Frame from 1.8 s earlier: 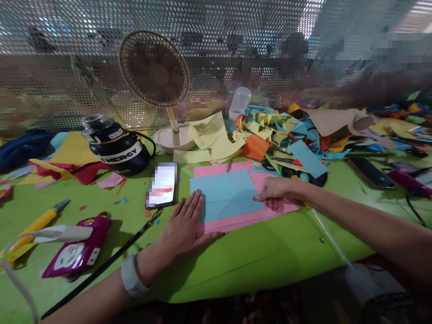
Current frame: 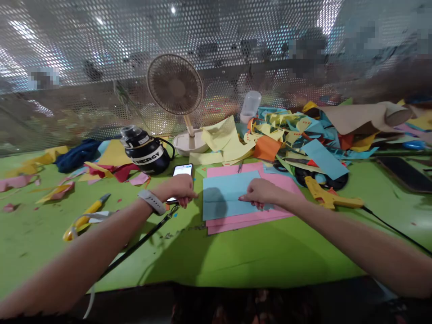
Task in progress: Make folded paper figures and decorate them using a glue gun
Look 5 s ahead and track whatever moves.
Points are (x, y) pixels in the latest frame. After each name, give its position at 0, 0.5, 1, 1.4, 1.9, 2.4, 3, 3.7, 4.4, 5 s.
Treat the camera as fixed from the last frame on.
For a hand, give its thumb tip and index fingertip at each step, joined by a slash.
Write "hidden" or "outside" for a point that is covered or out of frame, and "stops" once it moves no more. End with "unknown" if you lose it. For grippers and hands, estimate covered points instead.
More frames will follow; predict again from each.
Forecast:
folded light blue paper: (229, 196) (239, 193) (237, 199) (235, 200) (236, 196) (238, 197) (241, 197) (241, 193) (240, 194) (238, 199)
left hand: (207, 200)/(188, 202) (232, 202)/(231, 193) (228, 203)/(230, 205) (227, 204)/(229, 206) (226, 200)/(225, 204) (233, 215)/(235, 201) (247, 229)/(236, 199) (244, 232)/(241, 201) (241, 231)/(240, 197) (242, 230)/(236, 200)
right hand: (238, 201)/(251, 204) (247, 199)/(250, 199) (245, 206)/(245, 201) (245, 203)/(245, 204) (246, 197)/(246, 203) (246, 198)/(248, 202) (252, 197)/(255, 201) (243, 211)/(246, 193) (235, 226)/(240, 200) (239, 227)/(244, 200)

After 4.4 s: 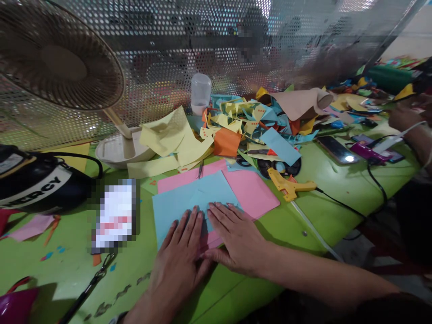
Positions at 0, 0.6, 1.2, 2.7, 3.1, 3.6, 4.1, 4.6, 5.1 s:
folded light blue paper: (204, 207) (204, 213) (206, 216) (205, 214) (198, 217) (201, 217) (194, 221) (199, 221) (194, 202)
left hand: (212, 253)/(204, 214) (213, 251)/(201, 215) (206, 269)/(186, 221) (204, 267)/(189, 222) (203, 270)/(187, 223) (202, 221)/(181, 242) (186, 233)/(156, 255) (174, 205)/(146, 229) (190, 187)/(186, 193)
right hand: (204, 254)/(206, 214) (208, 251)/(211, 212) (232, 235)/(232, 202) (240, 211)/(256, 206) (200, 229)/(224, 222) (202, 225)/(224, 221) (200, 229)/(224, 222) (210, 218)/(216, 214) (206, 200)/(206, 201)

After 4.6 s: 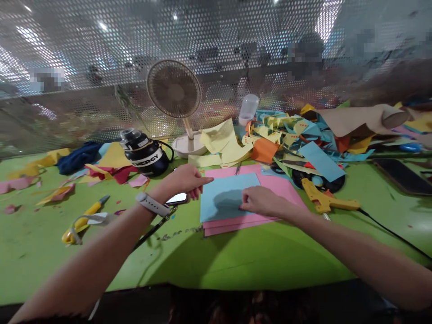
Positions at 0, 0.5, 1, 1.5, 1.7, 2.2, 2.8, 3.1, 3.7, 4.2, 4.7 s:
folded light blue paper: (231, 205) (233, 185) (231, 197) (230, 187) (230, 188) (235, 184) stops
left hand: (219, 183)/(200, 194) (231, 173)/(227, 179) (230, 181)/(225, 188) (232, 178)/(228, 188) (232, 178)/(226, 190) (229, 179)/(236, 189) (229, 178)/(228, 186) (229, 177)/(233, 178) (227, 178)/(230, 187) stops
right hand: (240, 205)/(245, 204) (242, 185)/(241, 187) (243, 208)/(224, 204) (234, 200)/(233, 196) (234, 201)/(231, 199) (239, 194)/(235, 183) (243, 180)/(253, 161) (237, 185)/(238, 185) (237, 185)/(238, 188) (236, 184)/(238, 188) (239, 180)/(243, 188)

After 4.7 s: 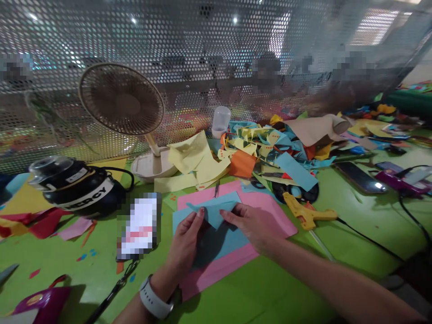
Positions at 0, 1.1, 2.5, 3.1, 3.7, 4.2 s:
left hand: (204, 212)/(206, 219) (204, 211)/(202, 217) (223, 221)/(219, 220) (222, 221)/(218, 217) (223, 222)/(219, 217) (223, 221)/(210, 205)
right hand: (220, 212)/(224, 218) (227, 204)/(229, 217) (225, 208)/(228, 213) (228, 204)/(229, 213) (227, 206)/(231, 216) (224, 209)/(231, 219)

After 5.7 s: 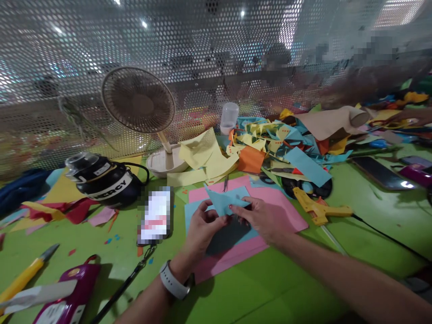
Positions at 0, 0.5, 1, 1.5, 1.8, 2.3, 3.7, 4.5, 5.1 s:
folded light blue paper: (226, 200) (226, 198) (223, 211) (220, 211) (216, 209) (219, 221) (220, 224) (226, 223) (228, 208)
black-handled scissors: (267, 178) (267, 178) (267, 178) (267, 178) (267, 178) hidden (262, 193) (250, 188) (257, 185)
left hand: (231, 216)/(219, 204) (217, 205)/(219, 201) (221, 208)/(217, 200) (219, 207)/(215, 195) (212, 207)/(208, 197) (216, 219)/(212, 209) (216, 224)/(215, 216) (218, 213)/(220, 211) (221, 217)/(221, 230)
right hand: (229, 207)/(237, 211) (233, 205)/(235, 207) (234, 203)/(236, 209) (230, 213)/(237, 208) (230, 217)/(229, 212) (256, 186)/(259, 178) (265, 200)/(268, 201) (240, 207)/(248, 182) (243, 201)/(249, 181)

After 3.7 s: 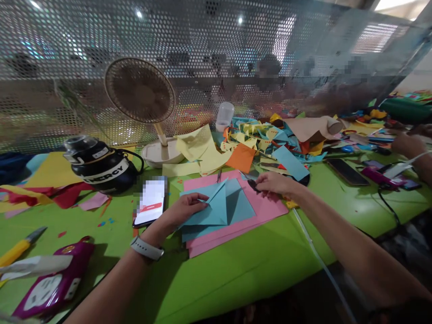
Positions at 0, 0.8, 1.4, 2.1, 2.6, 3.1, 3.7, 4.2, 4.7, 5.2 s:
folded light blue paper: (213, 208) (219, 206) (222, 194) (209, 189) stops
black-handled scissors: (251, 184) (241, 177) (247, 174) (233, 216) stops
left hand: (210, 207)/(209, 202) (213, 197)/(214, 196) (215, 201)/(215, 212) (200, 194)/(199, 204) (202, 194)/(199, 204) (204, 194)/(200, 204) (203, 194)/(206, 201) stops
right hand: (254, 189)/(256, 190) (232, 192)/(240, 172) (235, 187)/(241, 172) (227, 225)/(232, 232) (227, 223)/(232, 232) (227, 222)/(232, 232) (228, 225)/(233, 233) stops

